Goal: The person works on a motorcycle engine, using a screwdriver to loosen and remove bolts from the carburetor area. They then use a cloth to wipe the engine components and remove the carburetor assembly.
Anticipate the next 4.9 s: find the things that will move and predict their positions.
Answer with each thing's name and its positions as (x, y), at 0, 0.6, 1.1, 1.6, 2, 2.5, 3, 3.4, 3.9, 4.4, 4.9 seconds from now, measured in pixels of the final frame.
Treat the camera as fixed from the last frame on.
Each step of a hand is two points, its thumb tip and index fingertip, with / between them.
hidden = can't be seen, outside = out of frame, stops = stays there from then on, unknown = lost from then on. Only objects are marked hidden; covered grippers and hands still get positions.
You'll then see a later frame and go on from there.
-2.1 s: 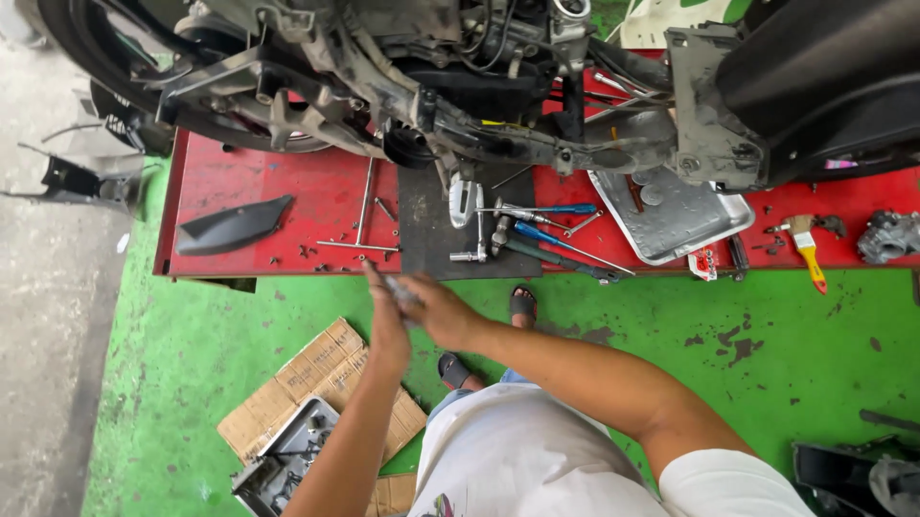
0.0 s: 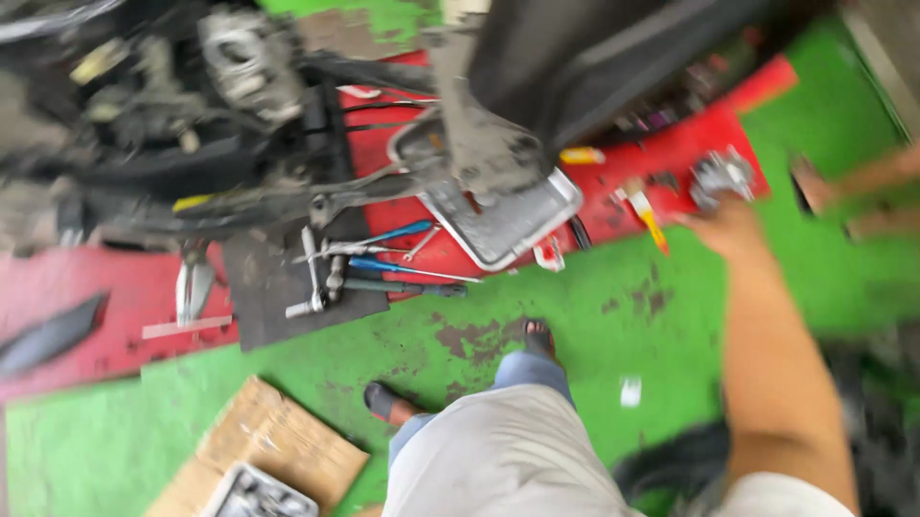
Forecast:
silver metal carburetor assembly: (722, 178) (708, 179) (723, 174) (708, 231) (637, 256) (610, 262) (612, 266) (597, 274) (600, 277) (603, 252) (413, 345)
light grey cloth rag: hidden hidden hidden (431, 464) (465, 384) (527, 359) (532, 357) (521, 348) (511, 350) (450, 388) (405, 417)
left hand: (269, 500)/(277, 493) outside outside (409, 435)/(411, 446) (462, 364)/(447, 345) (570, 332)/(534, 315) (583, 338)/(539, 316) (578, 327)/(519, 309) (555, 326)/(520, 325) (424, 402)/(439, 427) (360, 402)/(375, 371)
right hand: (668, 216)/(701, 194) (698, 177)/(717, 146) (738, 157)/(760, 145) (766, 190)/(743, 187) (690, 208)/(668, 204) (622, 231)/(605, 229) (631, 232)/(613, 230) (636, 246)/(616, 243) (631, 252)/(609, 249) (588, 256)/(565, 255) (398, 307)/(383, 313)

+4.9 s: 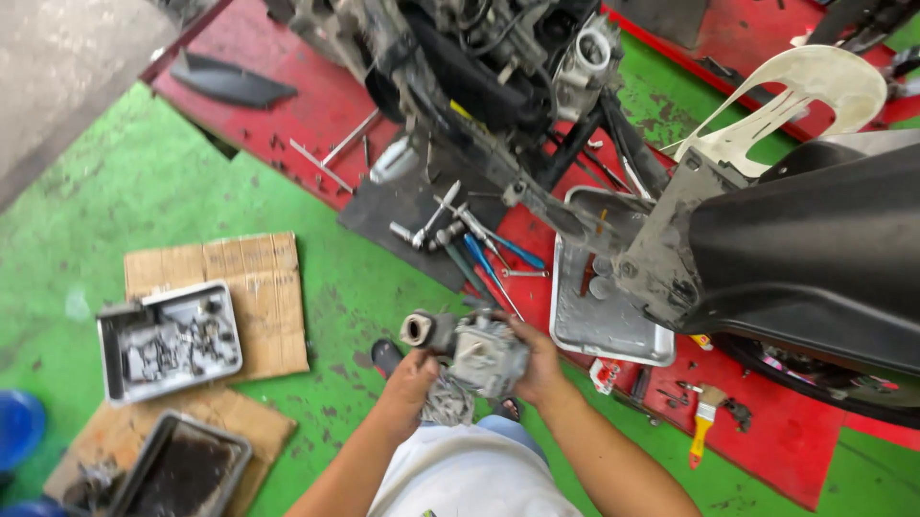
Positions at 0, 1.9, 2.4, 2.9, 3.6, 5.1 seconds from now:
silver metal carburetor assembly: (477, 352) outside outside outside (252, 169) (155, 164)
light grey cloth rag: (448, 402) hidden hidden hidden hidden (510, 98)
right hand: (510, 322)/(494, 314) (567, 5)/outside outside outside (365, 176)/(355, 160) (575, 80)/(572, 68)

